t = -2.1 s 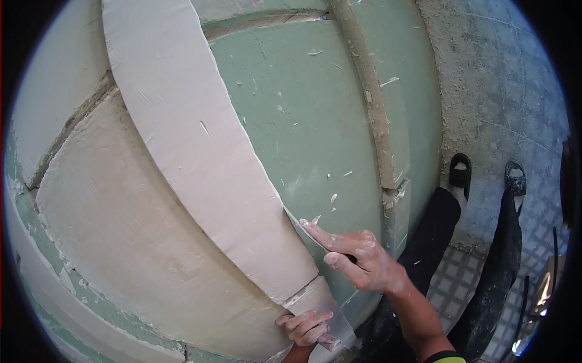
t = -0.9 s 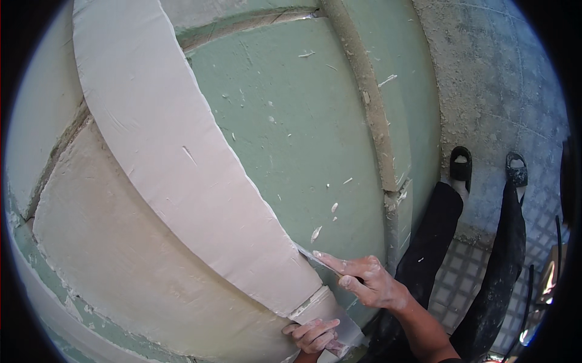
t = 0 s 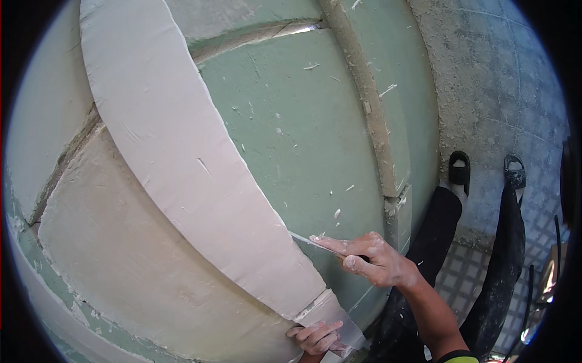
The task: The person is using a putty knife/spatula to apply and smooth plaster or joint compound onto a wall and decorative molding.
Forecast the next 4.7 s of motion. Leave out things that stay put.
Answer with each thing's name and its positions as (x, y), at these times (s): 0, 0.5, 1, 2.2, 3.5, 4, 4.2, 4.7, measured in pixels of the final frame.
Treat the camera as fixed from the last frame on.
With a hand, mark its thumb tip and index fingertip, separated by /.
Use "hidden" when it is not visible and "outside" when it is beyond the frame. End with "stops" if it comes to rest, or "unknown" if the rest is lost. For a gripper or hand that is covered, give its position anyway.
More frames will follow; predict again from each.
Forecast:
putty knife with dark handle: (331, 250) (331, 250) (372, 220) (269, 72) (239, 44) (237, 34) outside outside
rolled sandpaper tube: (340, 345) (342, 344) (347, 325) (137, 14) (79, 106) (56, 143) (61, 138) (57, 134)
right hand: (340, 257)/(312, 226) (335, 254)/(311, 227) (367, 228)/(347, 196) (272, 93)/(283, 96) (231, 49)/(242, 46) (234, 38)/(242, 25) outside outside

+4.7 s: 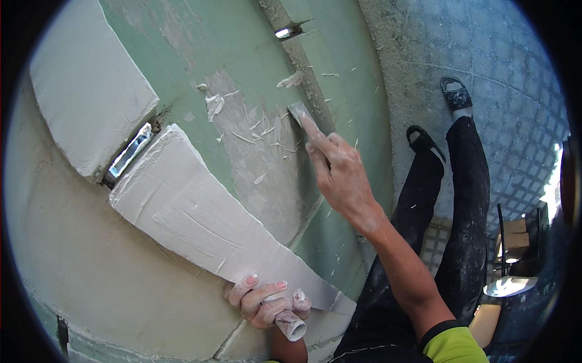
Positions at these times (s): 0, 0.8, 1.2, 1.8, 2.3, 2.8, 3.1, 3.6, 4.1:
putty knife with dark handle: (315, 136) (299, 206) (282, 192) (244, 106) (297, 153) (297, 121) (299, 122) (320, 161) (363, 140)
right hand: (309, 149)/(301, 119) (303, 229)/(287, 200) (289, 212)/(269, 178) (249, 136)/(231, 90) (297, 158)/(294, 123) (291, 122)/(293, 96) (293, 127)/(294, 103) (302, 172)/(318, 122) (379, 157)/(385, 134)

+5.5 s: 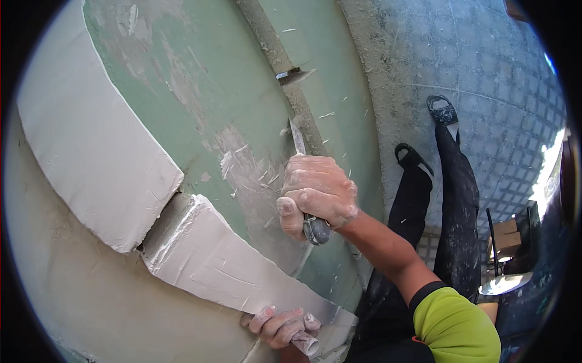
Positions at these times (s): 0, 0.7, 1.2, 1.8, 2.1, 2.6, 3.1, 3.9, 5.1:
putty knife with dark handle: (302, 159) (311, 155) (318, 154) (338, 151) (338, 129) (337, 128) (326, 147) (346, 178) (307, 203)
right hand: (285, 195)/(290, 203) (286, 200)/(299, 209) (304, 170)/(311, 184) (347, 136)/(345, 162) (369, 112)/(372, 144) (378, 114)/(379, 137) (382, 136)/(374, 163) (354, 181)/(357, 177) (312, 224)/(304, 197)

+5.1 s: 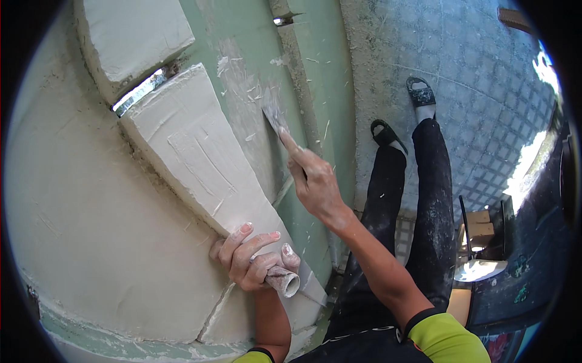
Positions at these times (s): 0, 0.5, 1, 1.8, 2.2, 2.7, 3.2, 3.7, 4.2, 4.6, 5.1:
putty knife with dark handle: (286, 141) (293, 149) (273, 148) (250, 107) (255, 100) (252, 98) (263, 96) (278, 121) (290, 112) (287, 157) (293, 128)
right hand: (290, 164)/(284, 133) (296, 171)/(291, 137) (286, 178)/(275, 140) (262, 151)/(255, 111) (265, 145)/(258, 106) (264, 136)/(259, 98) (269, 120)/(267, 87) (279, 144)/(279, 110) (287, 130)/(289, 101) (290, 178)/(291, 149) (290, 145)/(294, 114)

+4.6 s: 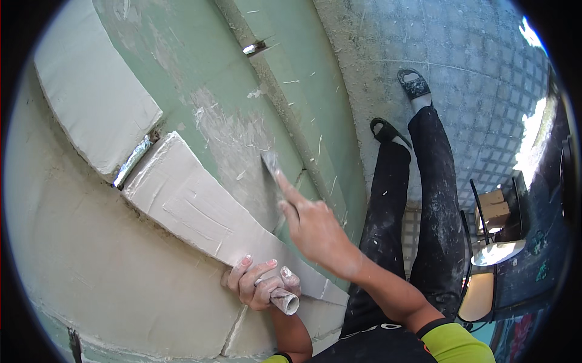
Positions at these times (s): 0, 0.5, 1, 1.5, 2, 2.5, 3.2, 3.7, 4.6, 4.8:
putty knife with dark handle: (280, 181) (280, 154) (265, 181) (324, 271) (328, 263) (330, 256) (333, 258) (337, 249) (329, 253) (328, 234)
rolled sandpaper tube: (283, 299) (282, 300) (278, 300) (277, 290) (274, 278) (327, 294) (319, 304) stops
left hand: (283, 270)/(277, 284) (281, 274)/(272, 286) (279, 269)/(271, 283) (278, 263)/(269, 275) (276, 264)/(274, 277) (324, 276)/(318, 289) (313, 284)/(313, 297) stops
right hand: (285, 202)/(284, 173) (279, 172)/(280, 139) (275, 205)/(266, 172) (326, 281)/(324, 265) (329, 274)/(329, 256) (335, 265)/(330, 249) (335, 265)/(330, 252) (340, 255)/(336, 243) (334, 258)/(329, 247) (329, 246)/(325, 232)

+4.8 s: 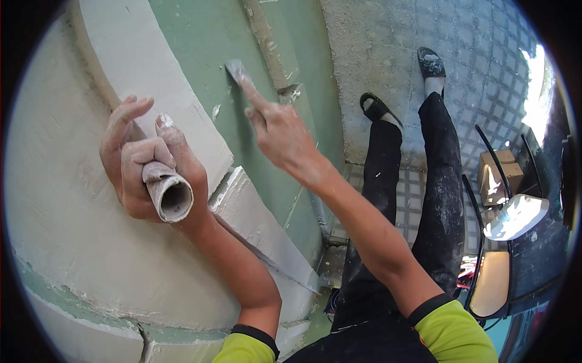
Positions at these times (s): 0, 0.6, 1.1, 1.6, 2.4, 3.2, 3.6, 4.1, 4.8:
putty knife with dark handle: (249, 92) (254, 160) (240, 118) (300, 126) (300, 138) (292, 123) (338, 116) (265, 34) (276, 37)
rolled sandpaper tube: (167, 191) (167, 203) (162, 207) (160, 211) (164, 208) (168, 202) (175, 199) (188, 215) (194, 233)
left hand: (162, 121)/(162, 155) (155, 131)/(157, 169) (154, 136)/(156, 172) (154, 136)/(156, 174) (156, 135)/(157, 172) (160, 131)/(160, 165) (159, 131)/(160, 166) (167, 156)/(170, 186) (176, 183)/(178, 209)
right hand: (254, 123)/(245, 86) (259, 184)/(242, 150) (252, 147)/(241, 111) (301, 141)/(300, 119) (310, 164)/(296, 135) (292, 151)/(287, 125) (320, 117)/(332, 85) (269, 58)/(264, 30) (273, 51)/(271, 24)

